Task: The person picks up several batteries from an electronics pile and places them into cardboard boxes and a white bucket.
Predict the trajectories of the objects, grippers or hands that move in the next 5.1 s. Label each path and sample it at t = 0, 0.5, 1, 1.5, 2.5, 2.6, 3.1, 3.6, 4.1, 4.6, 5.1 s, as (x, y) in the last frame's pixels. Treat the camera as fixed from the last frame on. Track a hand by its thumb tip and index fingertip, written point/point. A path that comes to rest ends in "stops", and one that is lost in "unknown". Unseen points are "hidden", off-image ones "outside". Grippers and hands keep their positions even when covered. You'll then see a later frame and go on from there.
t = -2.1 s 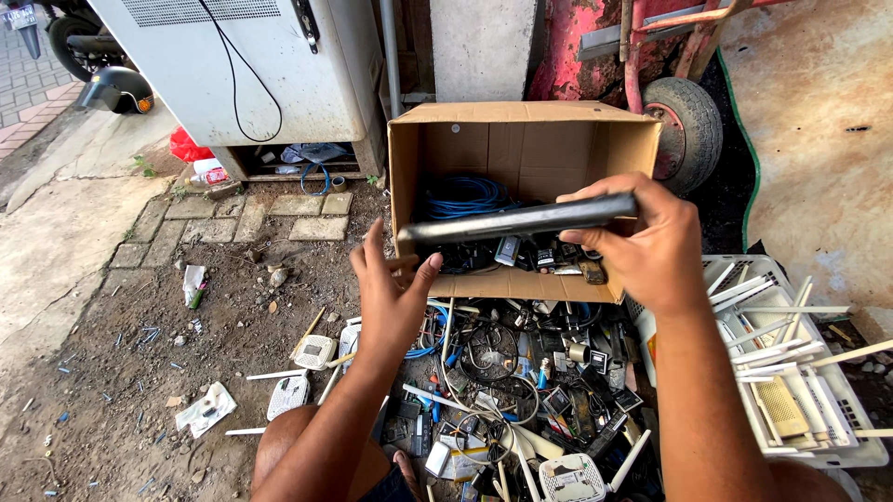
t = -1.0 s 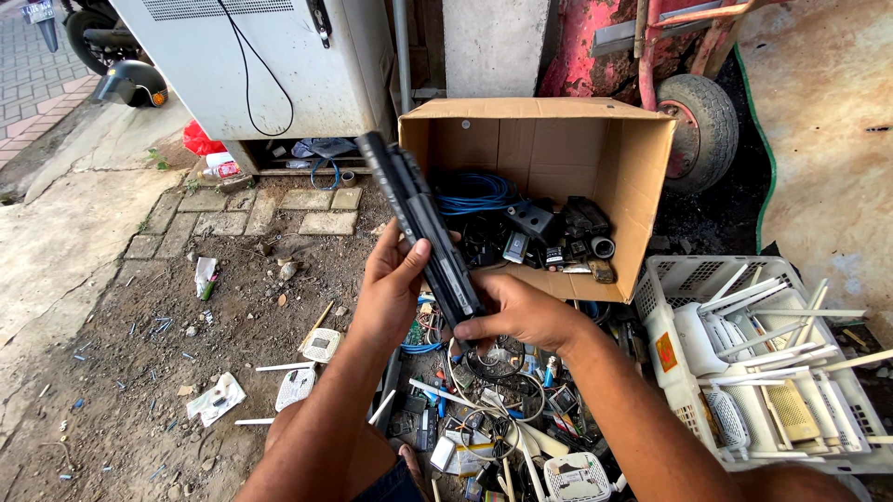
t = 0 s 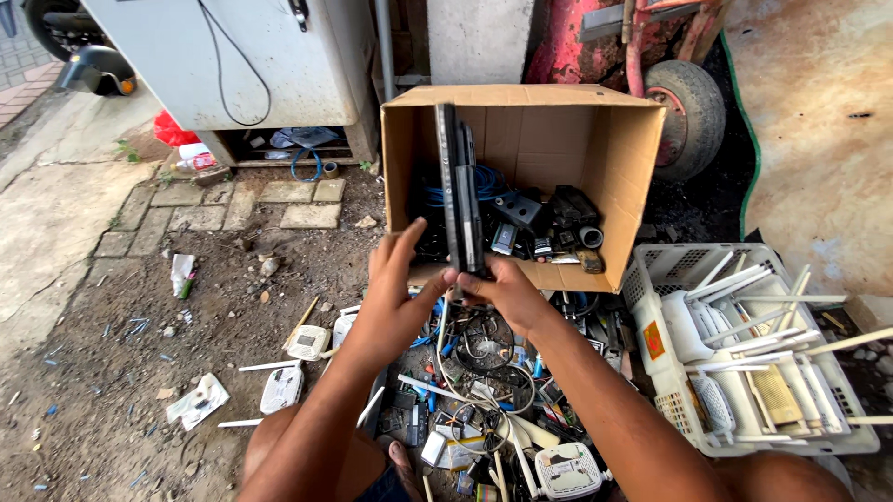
long black laptop battery: (459, 195) (575, 201) stops
dusty dark phone battery stack: hidden hidden hidden hidden hidden hidden (529, 353) (519, 298) (528, 303) (527, 288) (521, 280)
left hand: (452, 273)/(416, 219) (488, 434)/(510, 386) (500, 414)/(503, 377) (503, 422)/(505, 369) (488, 401)/(494, 339) (488, 398)/(493, 337) (484, 388)/(481, 336) (485, 329)/(482, 287) (516, 319)/(529, 308) (521, 309)/(511, 305) (512, 300)/(503, 295)
right hand: (453, 282)/(452, 271) (569, 230)/(567, 229) (585, 222)/(584, 220) (589, 229)/(586, 227) (522, 404)/(533, 384) (517, 402)/(531, 380) (521, 364)/(526, 353) (527, 285)/(534, 266) (532, 284)/(532, 260) (546, 274)/(554, 244) (537, 281)/(547, 243)

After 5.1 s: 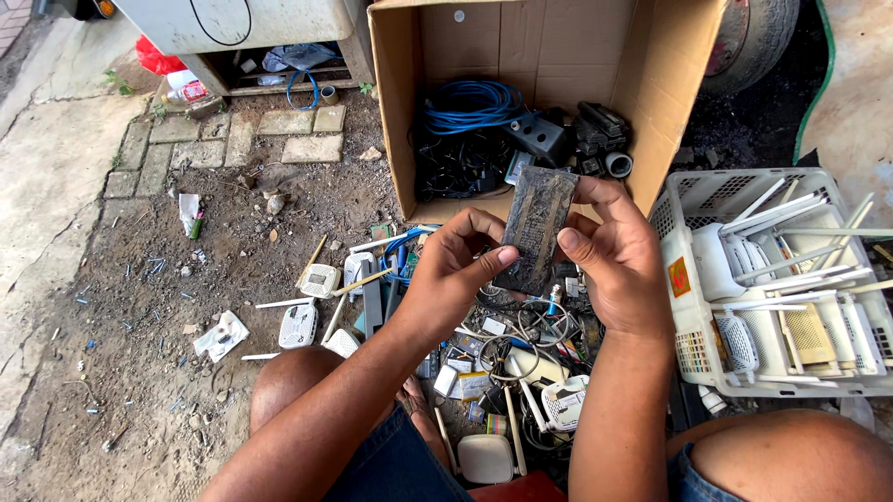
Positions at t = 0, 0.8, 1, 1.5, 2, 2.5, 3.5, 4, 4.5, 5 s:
dusty dark phone battery stack: (534, 230) (533, 223) (536, 222) (531, 243) (505, 220) (504, 221) (505, 223) (507, 224) (489, 213) (560, 192)
left hand: (523, 254)/(513, 248) (517, 246)/(511, 244) (514, 241)/(510, 237) (512, 240)/(511, 216) (493, 229)/(487, 206) (491, 224)/(490, 213) (489, 224)/(494, 197) (490, 227)/(497, 202) (478, 210)/(480, 188) (503, 251)/(497, 224)
right hand: (553, 231)/(568, 183) (552, 223)/(542, 183) (550, 231)/(546, 190) (542, 241)/(544, 259) (546, 243)/(538, 209) (533, 244)/(533, 210) (534, 244)/(535, 213) (537, 242)/(538, 212) (508, 252)/(514, 196) (574, 216)/(582, 189)

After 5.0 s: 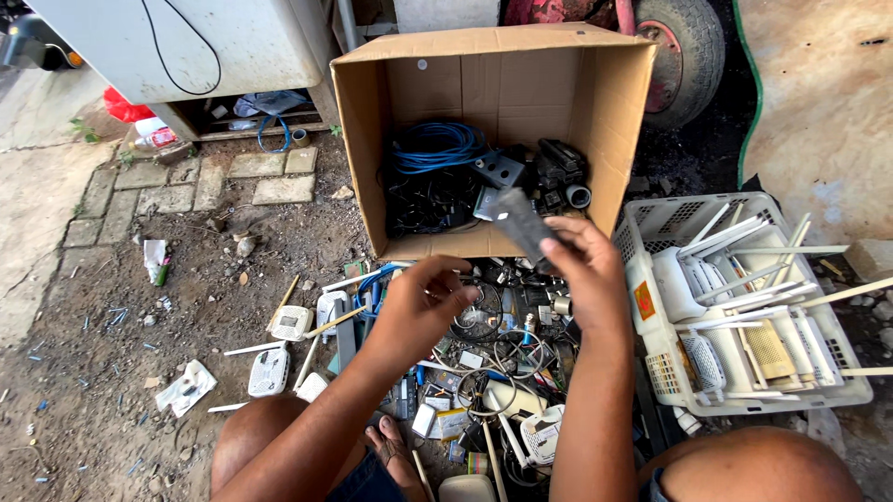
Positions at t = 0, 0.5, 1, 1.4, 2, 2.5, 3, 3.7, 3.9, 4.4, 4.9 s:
dusty dark phone battery stack: (522, 226) (561, 243) (546, 235) (536, 233) (543, 232) stops
flat black phone battery: hidden hidden hidden hidden (531, 294) (531, 294) (531, 298) (511, 296) (493, 282) (515, 299) (501, 289)
left hand: (470, 285)/(463, 260) (486, 443)/(491, 396) (483, 432)/(493, 367) (483, 430)/(493, 366) (483, 428)/(493, 366) (479, 428)/(491, 364) (475, 430)/(489, 360) (472, 383)/(472, 331) (479, 329)/(459, 270) (482, 302)/(493, 273) (472, 280)/(479, 282)
right hand: (536, 248)/(541, 222) (569, 251)/(573, 243) (564, 239)/(559, 230) (541, 243)/(553, 231) (563, 236)/(566, 230) (518, 316)/(513, 311) (515, 317)/(535, 305) (534, 309)/(525, 292) (517, 299)/(515, 278) (546, 329)/(549, 295) (533, 304)/(545, 292)

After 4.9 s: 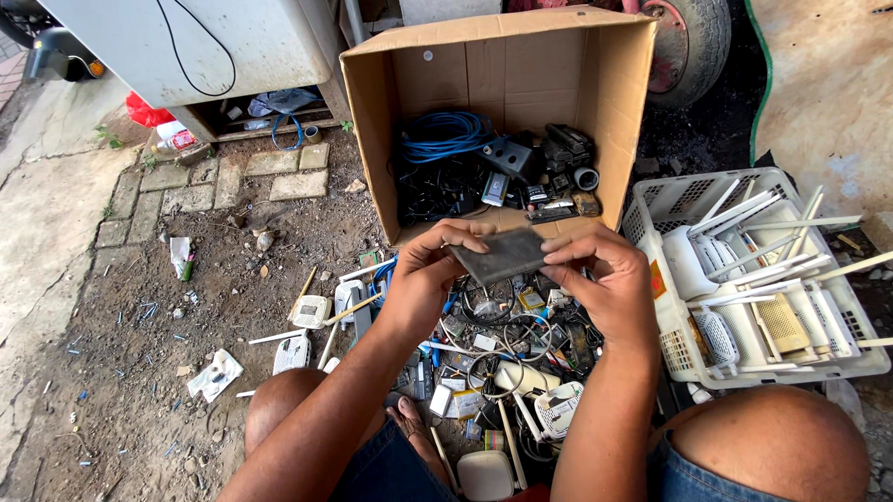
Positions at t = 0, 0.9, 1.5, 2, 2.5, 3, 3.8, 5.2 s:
flat black phone battery: (502, 255) (527, 269) (525, 272) (529, 267) (513, 235) (531, 237) (509, 249) (486, 213)
left hand: (475, 248)/(481, 250) (508, 290)/(501, 271) (514, 294)/(499, 278) (512, 293)/(500, 277) (484, 271)/(495, 261) (505, 269)/(509, 270) (475, 308)/(474, 262) (497, 390)/(515, 367)
right hand: (534, 270)/(546, 258) (545, 249)/(565, 215) (545, 251)/(567, 215) (547, 246)/(569, 212) (518, 260)/(535, 213) (570, 251)/(583, 213) (531, 254)/(541, 238) (515, 236)/(510, 231)

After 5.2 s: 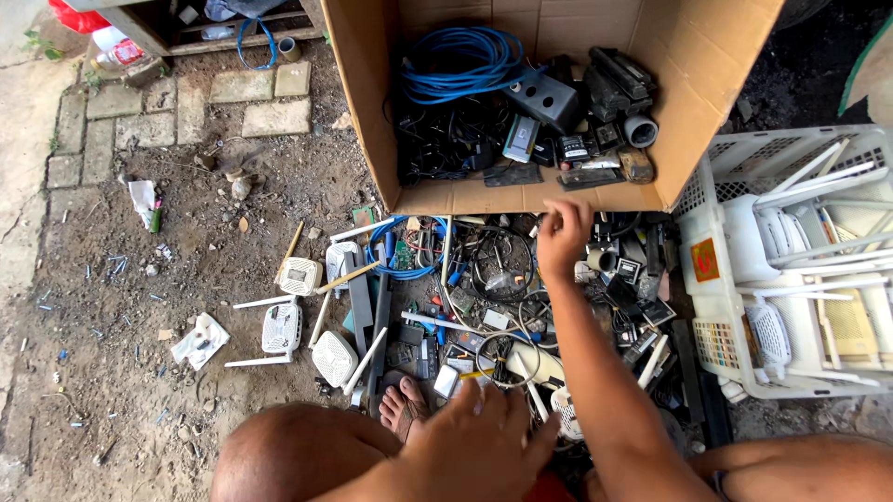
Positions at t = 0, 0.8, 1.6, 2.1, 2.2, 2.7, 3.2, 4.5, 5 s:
yellow-edged silver pouch battery: hidden (555, 265) (535, 233) (549, 289) (554, 293) (534, 295) (533, 294) (567, 297) (577, 315)
left hand: (535, 454)/(556, 416) (491, 432)/(516, 334) (492, 282)/(491, 246) (517, 309)/(511, 292) (521, 314)/(517, 301) (507, 319)/(497, 306) (507, 319)/(500, 299) (521, 314)/(533, 286) (522, 327)/(536, 324)
right hand: (549, 210)/(544, 204) (558, 269)/(561, 264) (565, 240)/(557, 228) (585, 314)/(582, 293) (595, 320)/(592, 301) (577, 322)/(574, 308) (573, 321)/(569, 308) (595, 323)/(598, 263) (618, 335)/(622, 271)

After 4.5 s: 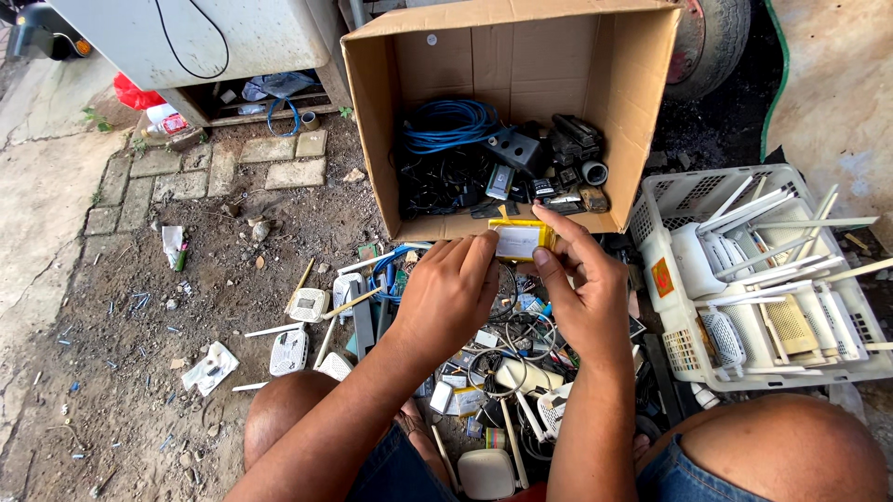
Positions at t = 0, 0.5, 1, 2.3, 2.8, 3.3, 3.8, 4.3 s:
yellow-edged silver pouch battery: (520, 240) (525, 245) (535, 245) (523, 250) (509, 252) (510, 249) (499, 250) (588, 221)
left hand: (493, 261)/(500, 240) (492, 262)/(500, 257) (499, 271)/(508, 256) (491, 252)/(494, 239) (477, 244)/(490, 245) (490, 257)/(492, 200) (481, 250)/(491, 201) (464, 245)/(459, 194)
right hand: (538, 251)/(534, 207) (551, 254)/(546, 207) (556, 254)/(559, 203) (529, 257)/(531, 244) (526, 263)/(529, 246) (526, 264)/(543, 254) (512, 263)/(519, 253) (585, 240)/(613, 215)

